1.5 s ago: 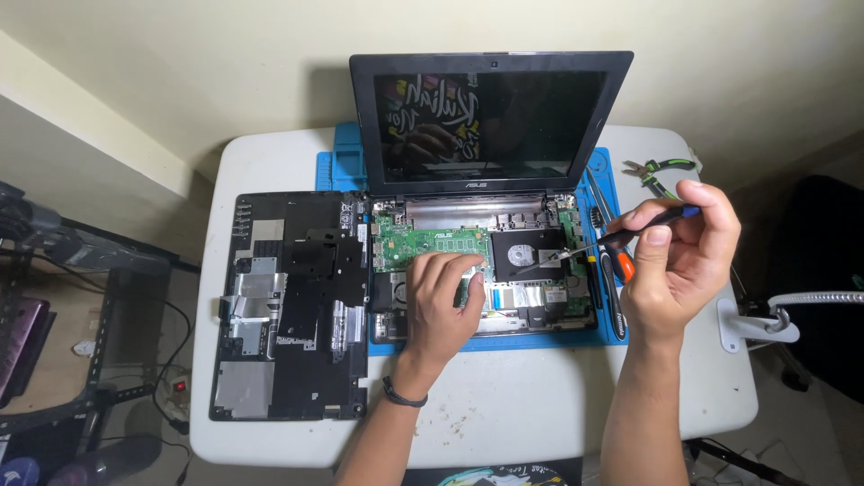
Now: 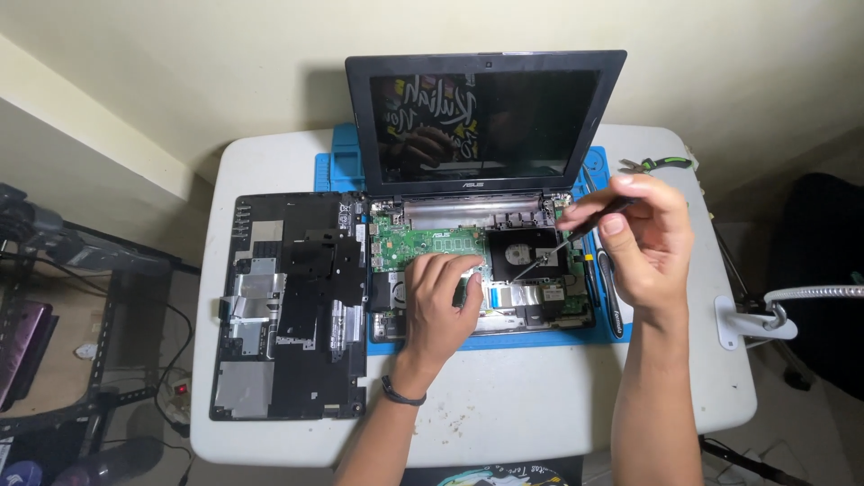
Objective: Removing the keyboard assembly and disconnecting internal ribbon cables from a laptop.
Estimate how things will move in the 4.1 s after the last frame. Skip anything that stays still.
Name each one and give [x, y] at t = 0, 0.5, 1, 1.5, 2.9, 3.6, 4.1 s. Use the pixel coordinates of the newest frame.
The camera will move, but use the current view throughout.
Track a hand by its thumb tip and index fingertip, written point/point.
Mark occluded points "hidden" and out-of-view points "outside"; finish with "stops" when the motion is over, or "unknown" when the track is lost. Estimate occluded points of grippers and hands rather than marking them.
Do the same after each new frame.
black precision screwdriver with blue cap: [575, 235] [572, 230] [569, 229] [570, 224] [568, 221] [571, 220] [584, 216]
right hand: [611, 216]/[618, 181] [602, 205]/[607, 159] [589, 201]/[597, 164] [605, 202]/[607, 159] [608, 192]/[608, 144] [599, 203]/[612, 147] [623, 184]/[636, 136]

